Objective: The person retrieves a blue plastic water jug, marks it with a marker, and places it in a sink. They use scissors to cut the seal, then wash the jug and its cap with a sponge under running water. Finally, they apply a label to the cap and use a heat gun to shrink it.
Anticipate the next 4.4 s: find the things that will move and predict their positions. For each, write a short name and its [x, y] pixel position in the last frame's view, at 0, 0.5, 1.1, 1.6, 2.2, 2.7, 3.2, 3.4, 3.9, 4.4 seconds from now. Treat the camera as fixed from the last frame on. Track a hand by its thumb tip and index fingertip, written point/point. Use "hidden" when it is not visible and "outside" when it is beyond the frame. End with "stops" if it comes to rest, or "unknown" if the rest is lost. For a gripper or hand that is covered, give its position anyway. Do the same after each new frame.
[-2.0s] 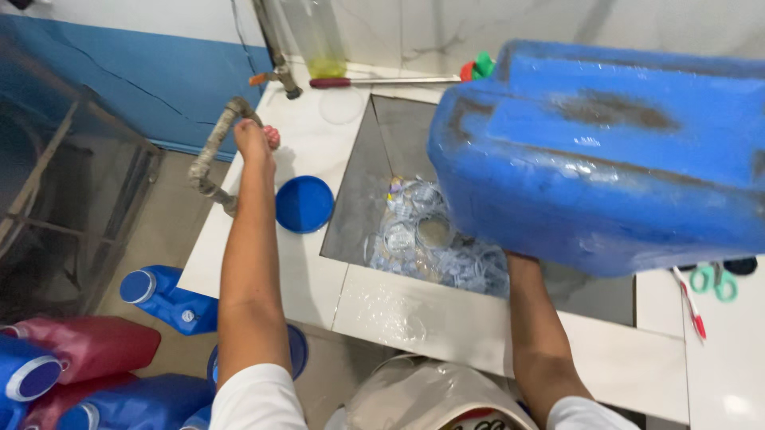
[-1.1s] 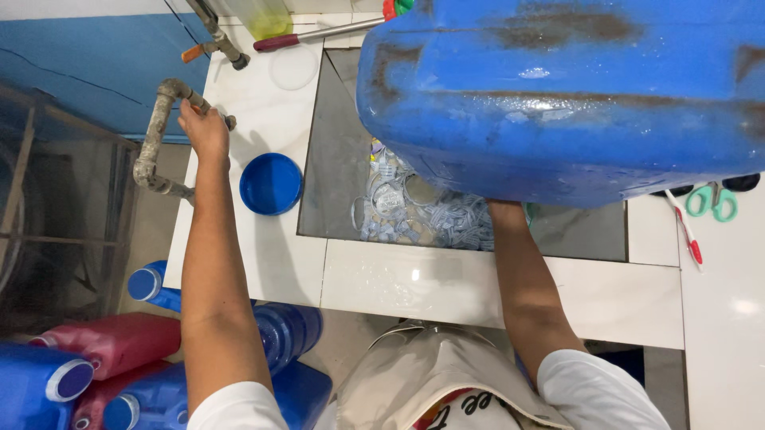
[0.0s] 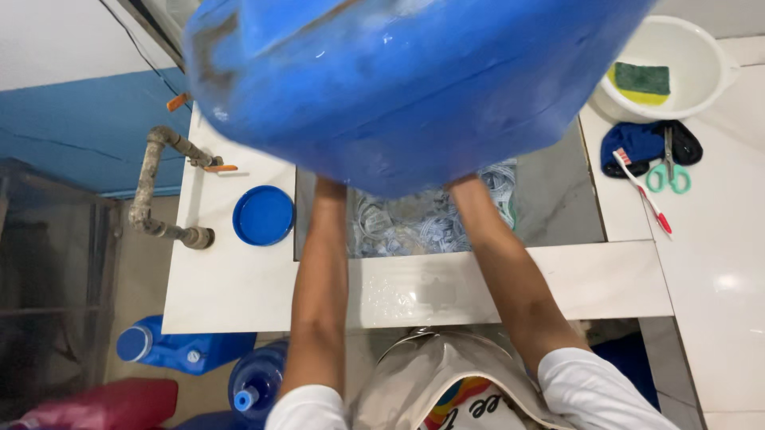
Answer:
large blue plastic water jug: [412, 78] [514, 88] [508, 76] [751, 120] outside outside outside outside outside outside
left hand: [314, 106]/[276, 83] [373, 77]/[337, 49] [450, 159]/[403, 92] [617, 185]/[551, 81] outside outside outside outside [537, 221]/[531, 214] [303, 226]/[300, 217]
right hand: [452, 105]/[438, 93] [525, 105]/[509, 89] [615, 130]/[594, 110] outside unknown

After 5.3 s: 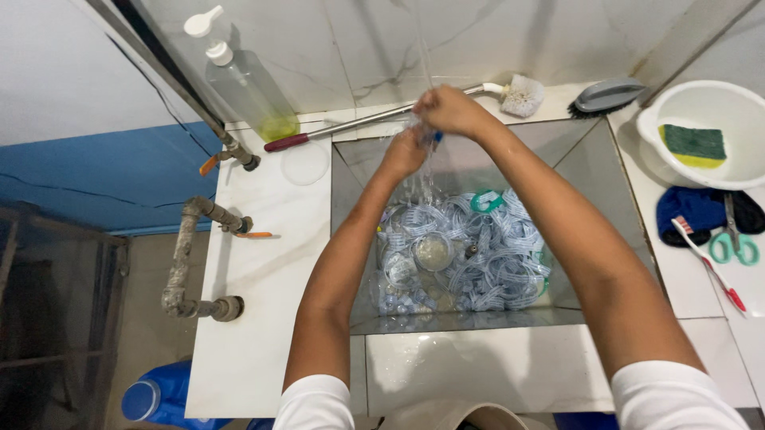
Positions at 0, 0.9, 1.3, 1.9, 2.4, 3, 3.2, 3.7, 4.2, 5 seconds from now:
round blue jug cap: [432, 135] [462, 188] [501, 245] outside outside hidden hidden outside outside outside
orange valve handle: [208, 165] [230, 176] hidden hidden hidden hidden hidden hidden hidden hidden
left hand: [434, 140]/[436, 130] [274, 165]/[245, 144] [466, 217]/[467, 201] outside outside outside outside outside outside outside
right hand: [422, 121]/[420, 123] [458, 193]/[449, 172] [541, 232]/[537, 210] outside unknown

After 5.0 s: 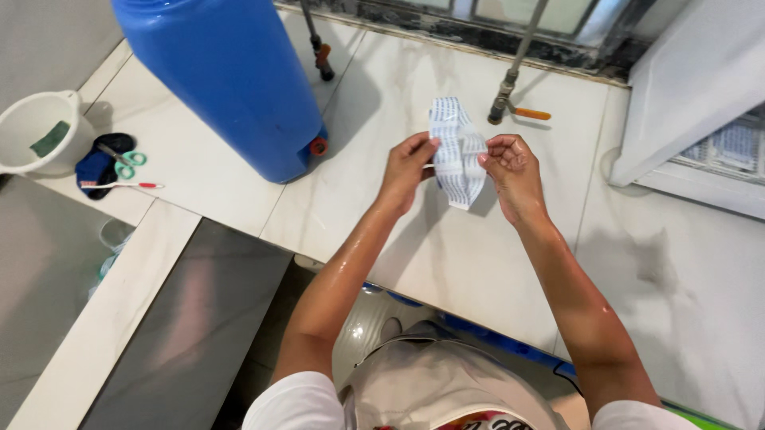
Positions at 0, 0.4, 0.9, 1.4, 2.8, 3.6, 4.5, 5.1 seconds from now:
round blue jug cap: [445, 149] [463, 139] [478, 160] [455, 171] [480, 151] [490, 155] [518, 183] [528, 179]
large printed shrink seal band: [457, 153] [471, 158] [494, 161] [510, 162] [479, 157] [487, 149] [511, 173] [527, 170]
left hand: [436, 141]/[444, 139] [442, 131]/[450, 130] [460, 144]/[465, 145] [447, 150]/[460, 161] [453, 141]/[462, 141] [459, 151]/[470, 149] [499, 181]/[512, 174] [517, 182]/[531, 172]
right hand: [481, 158]/[488, 144] [507, 188]/[502, 166] [541, 171]/[531, 166] [514, 159]/[514, 132] [508, 179]/[514, 143] [529, 149]/[528, 138] [550, 149]/[539, 135] [560, 161]/[540, 150]

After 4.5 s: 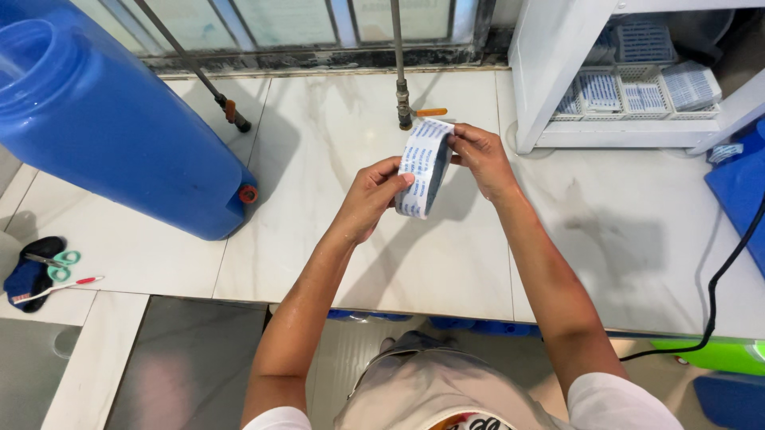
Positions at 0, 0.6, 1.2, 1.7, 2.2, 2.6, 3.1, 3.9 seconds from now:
round blue jug cap: [428, 173] [439, 166] [453, 140] [434, 120] [393, 123] [362, 124] [333, 126] [341, 119]
large printed shrink seal band: [422, 166] [436, 159] [455, 137] [435, 118] [395, 121] [365, 122] [335, 124] [331, 146]
red and black heat gun: hidden hidden hidden hidden [729, 33] [533, 163] [483, 204] [505, 202]
left hand: [410, 176]/[421, 167] [423, 172]/[435, 160] [442, 148]/[451, 142] [417, 116]/[430, 112] [386, 115]/[393, 109] [354, 113]/[359, 110] [324, 115]/[325, 116] [302, 119]/[309, 113]
right hand: [450, 136]/[438, 127] [462, 144]/[445, 140] [524, 80]/[533, 44] unknown

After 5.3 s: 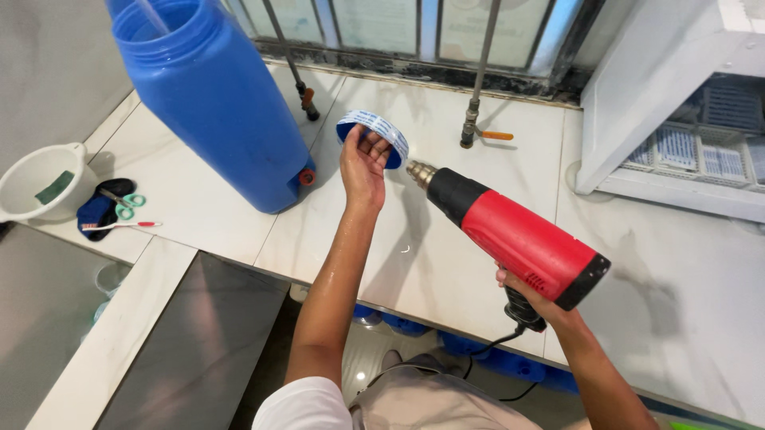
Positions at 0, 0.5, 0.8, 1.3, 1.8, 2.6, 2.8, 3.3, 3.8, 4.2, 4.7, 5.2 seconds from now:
round blue jug cap: [372, 140] [388, 139] [400, 153] [352, 188] [346, 190] stops
large printed shrink seal band: [378, 125] [403, 117] [399, 122] [355, 169] [351, 210] stops
red and black heat gun: [516, 239] [544, 218] [529, 205] [518, 205] outside [687, 234] [561, 196] [460, 200] [441, 197] stops
small printed shrink seal sleeve: hidden hidden hidden hidden hidden [507, 179] [400, 193] [317, 212] [310, 209] [301, 194] [308, 186] [304, 181]
left hand: [354, 130]/[367, 126] [406, 179]/[414, 160] [403, 197]/[417, 179] [372, 208]/[374, 190] [691, 149]/[686, 144] [490, 189]/[485, 169] [389, 196]/[384, 191] [318, 217]/[316, 223] [317, 218]/[315, 227] [320, 207]/[317, 203] [323, 196]/[322, 189] [318, 189]/[319, 185]
right hand: [497, 272]/[503, 256] [515, 259]/[513, 246] [506, 243]/[504, 232] [499, 241]/[496, 236] outside [675, 281]/[639, 247] [561, 238]/[531, 216] [460, 236]/[444, 227] [434, 233]/[424, 217] [431, 229]/[421, 213] [440, 227]/[429, 215] [436, 226]/[425, 222]

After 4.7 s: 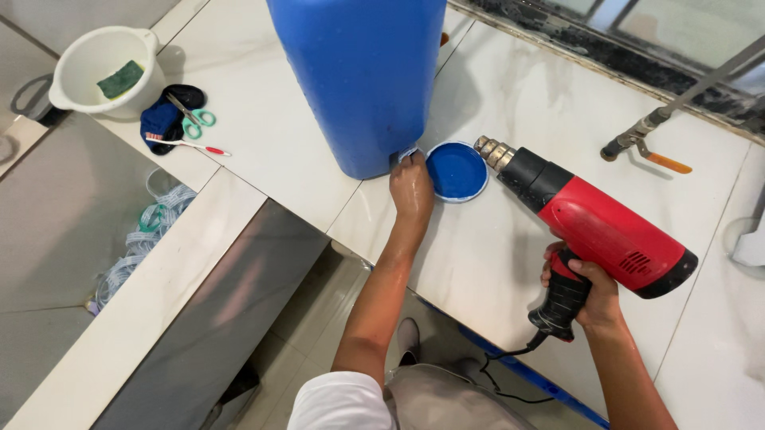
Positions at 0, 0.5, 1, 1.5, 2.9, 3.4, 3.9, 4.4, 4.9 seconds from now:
red and black heat gun: [595, 225] [590, 222] [574, 218] [516, 200] [508, 187] outside outside outside outside
small printed shrink seal sleeve: hidden hidden hidden hidden hidden hidden hidden outside [710, 201]
left hand: [417, 167]/[418, 159] [415, 158]/[419, 155] [419, 161]/[417, 153] [391, 143]/[404, 135] [367, 196]/[378, 181] [637, 236]/[642, 229] outside outside [695, 218]/[719, 204]
right hand: [573, 264]/[556, 238] [569, 261]/[548, 246] [555, 257]/[538, 250] [498, 234]/[496, 232] [493, 217]/[486, 210] outside outside outside outside

